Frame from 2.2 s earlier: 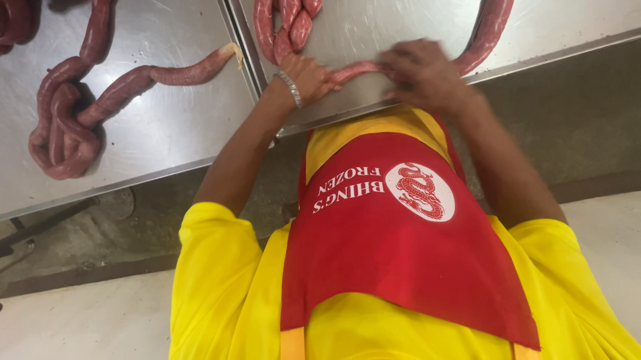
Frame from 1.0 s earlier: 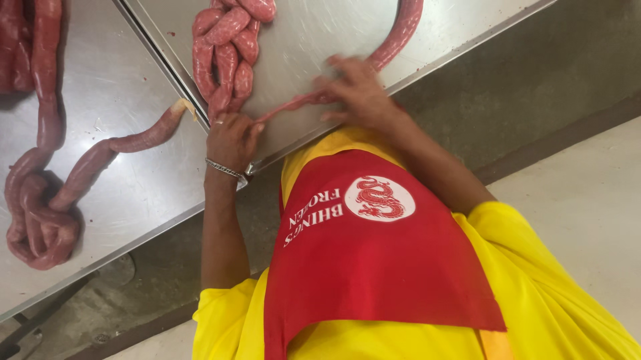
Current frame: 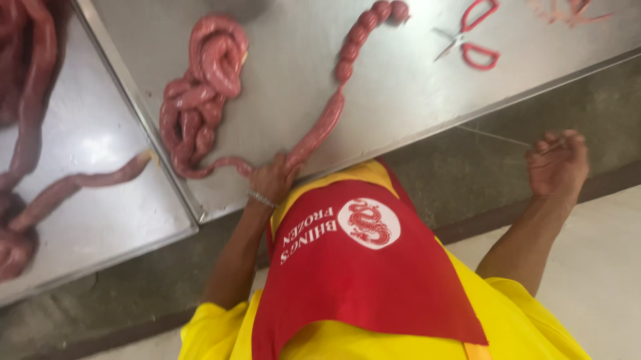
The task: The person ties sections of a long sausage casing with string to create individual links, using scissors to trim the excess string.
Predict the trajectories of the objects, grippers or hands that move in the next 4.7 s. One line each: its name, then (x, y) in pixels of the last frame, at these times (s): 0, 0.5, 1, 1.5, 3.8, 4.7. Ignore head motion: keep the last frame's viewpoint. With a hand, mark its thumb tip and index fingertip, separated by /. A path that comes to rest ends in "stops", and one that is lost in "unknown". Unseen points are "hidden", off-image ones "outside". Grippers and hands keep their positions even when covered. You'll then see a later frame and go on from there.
long coiled sausage casing: (215, 125) (185, 116) (176, 111) (184, 118) (180, 115) (178, 111)
chain of tied sausage links: (361, 32) (332, 43) (325, 46) (329, 37) (367, 40) (341, 37)
red-handled scissors: (467, 38) (442, 49) (475, 51) (472, 45) stops
thin white string: (493, 135) hidden hidden hidden hidden (378, 142)
left hand: (299, 167)/(284, 159) (292, 167)/(273, 151) (290, 162)/(272, 161) (325, 136)/(293, 114) (306, 86)/(316, 93) (305, 89)/(311, 109)
right hand: (583, 136)/(570, 139) (460, 59)/(461, 40) (496, 46)/(500, 36) (427, 64)/(456, 28) unknown

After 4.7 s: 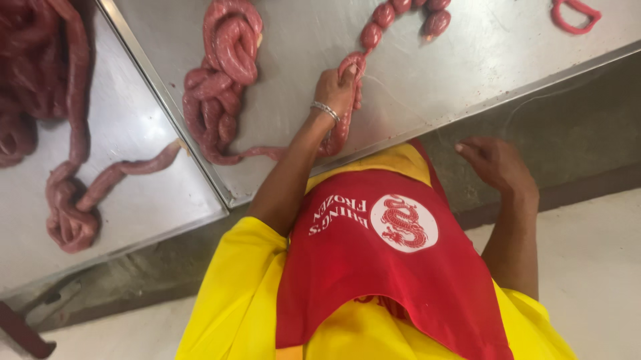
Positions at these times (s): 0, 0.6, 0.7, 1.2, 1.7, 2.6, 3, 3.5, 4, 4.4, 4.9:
long coiled sausage casing: (225, 100) (220, 106) (219, 105) (224, 101) (229, 102) (226, 103) (241, 111) (237, 112) (245, 106) (254, 111) (247, 120)
chain of tied sausage links: (393, 10) (389, 8) (388, 4) (392, 23) (370, 36) (384, 26) (399, 24) (382, 39) (386, 44) (380, 56) (373, 47)
thin white string: (431, 125) hidden hidden hidden (450, 164) (546, 94) (551, 103) (557, 113) (520, 155) (523, 139) (530, 106)
left hand: (352, 71)/(357, 92) (358, 86)/(353, 81) (357, 84)/(353, 80) (335, 82)/(347, 93) (338, 80)/(345, 92) (345, 114)/(348, 94) (356, 94)/(360, 109) (349, 100)/(358, 115) (322, 96)/(345, 99) (347, 106)/(355, 109) (340, 101)/(352, 118)
right hand: (459, 149)/(463, 144) (349, 68)/(352, 63) (350, 71)/(353, 66) (476, 108)/(470, 108) (499, 189)/(489, 195) (504, 123)/(504, 115) unknown

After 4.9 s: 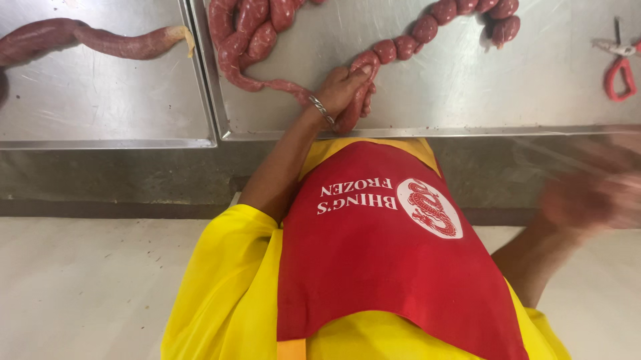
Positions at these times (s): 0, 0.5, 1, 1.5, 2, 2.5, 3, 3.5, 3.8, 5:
long coiled sausage casing: (250, 40) (267, 30) (253, 27) (237, 36) (246, 29) (249, 31) outside outside outside (255, 3)
chain of tied sausage links: (431, 24) (441, 26) (438, 17) (449, 12) (459, 39) (458, 33) (473, 17) outside (449, 2) (455, 18)
thin white string: (551, 152) (513, 176) (465, 124) (407, 61) (550, 184) (480, 193) hidden hidden hidden (438, 180)
left hand: (369, 67)/(370, 91) (361, 62)/(373, 83) (361, 84)/(361, 82) (378, 54)/(384, 70) (392, 77)/(389, 99) (371, 69)/(374, 89) (369, 87)/(370, 92) (367, 56)/(372, 65) (366, 52)/(368, 76) (341, 51)/(361, 68)
right hand: (499, 166)/(499, 158) (451, 185)/(446, 191) (480, 89)/(511, 60) (425, 60)/(428, 26) (543, 197)/(537, 186) (435, 206)/(428, 208) (506, 116)/(537, 85) (379, 99)/(366, 59) (443, 162)/(437, 150) (448, 193)/(445, 193)

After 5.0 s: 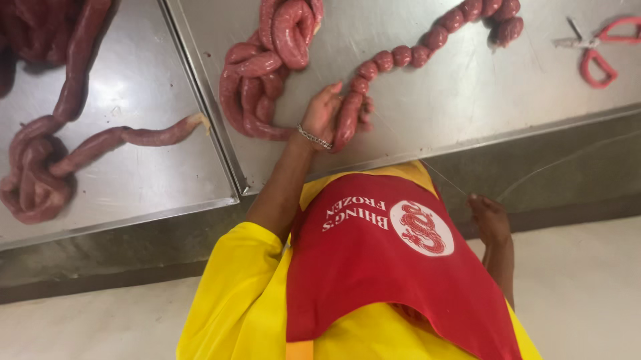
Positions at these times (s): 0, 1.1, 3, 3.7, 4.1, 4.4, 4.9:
long coiled sausage casing: (265, 72) (259, 83) (258, 66) (267, 64) (265, 63) (259, 73) (269, 86)
chain of tied sausage links: (429, 46) (412, 67) (410, 62) (411, 56) (411, 55) (405, 54) (423, 46)
thin white string: (461, 190) hidden hidden (390, 147) (433, 151) (460, 146) (536, 132)
left hand: (340, 92)/(359, 102) (366, 117)/(365, 124) (347, 124)/(351, 131) (338, 115)/(334, 121) (331, 114)/(334, 120) (353, 127)/(355, 136) (353, 122)/(360, 122)
right hand: (474, 200)/(472, 202) (479, 28)/outside (428, 37)/(430, 14) (477, 208)/(473, 203) (498, 176)/(493, 182) (533, 92)/(546, 66) (377, 120)/(352, 96)

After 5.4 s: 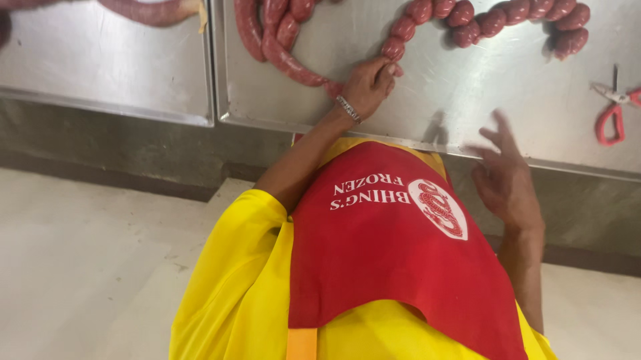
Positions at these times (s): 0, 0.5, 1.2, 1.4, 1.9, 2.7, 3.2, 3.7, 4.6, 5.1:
long coiled sausage casing: (278, 30) outside outside outside (286, 10) (284, 29) (287, 26) (283, 8) outside outside
chain of tied sausage links: (471, 30) outside (498, 40) (501, 38) (459, 44) (461, 39) (471, 41) (471, 41) outside hidden
red-handled scissors: (617, 104) (617, 104) (617, 104) (640, 100) (607, 113) (389, 117) (398, 110) (585, 126) outside outside
thin white string: (507, 180) (463, 193) (420, 124) (400, 115) (385, 112) (366, 102) (379, 114) (392, 125) stops
left hand: (393, 66)/(398, 74) (369, 70)/(373, 70) (363, 93)/(361, 101) (358, 86)/(357, 88) (340, 81)/(348, 78) (353, 95)/(360, 99) (352, 98)/(355, 107) (360, 112)/(364, 110) (352, 103)/(358, 102) (354, 103)/(356, 107)
right hand: (480, 173)/(474, 155) (521, 251)/(510, 251) (613, 118)/outside (604, 107)/(626, 90) (584, 129)/(590, 120) (387, 126)/(394, 140) (378, 125)/(387, 130) (568, 129)/(587, 136) outside unknown

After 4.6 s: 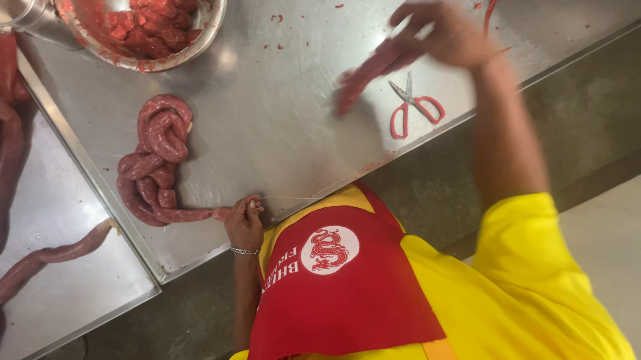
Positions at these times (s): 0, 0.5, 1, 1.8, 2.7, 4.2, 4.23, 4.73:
long coiled sausage casing: (155, 165) (151, 164) (181, 144) (199, 146) (204, 164) (196, 141) (197, 140) (193, 150)
thin white string: (290, 198) (288, 196) (295, 167) (322, 186) (291, 172) (279, 171) (285, 169) (310, 152)
left hand: (251, 202)/(256, 198) (251, 202)/(256, 202) (239, 204)/(247, 199) (277, 171)/(283, 177) (278, 183)/(277, 168) (281, 187)/(276, 164) (281, 188)/(281, 171) (245, 178)/(254, 183)

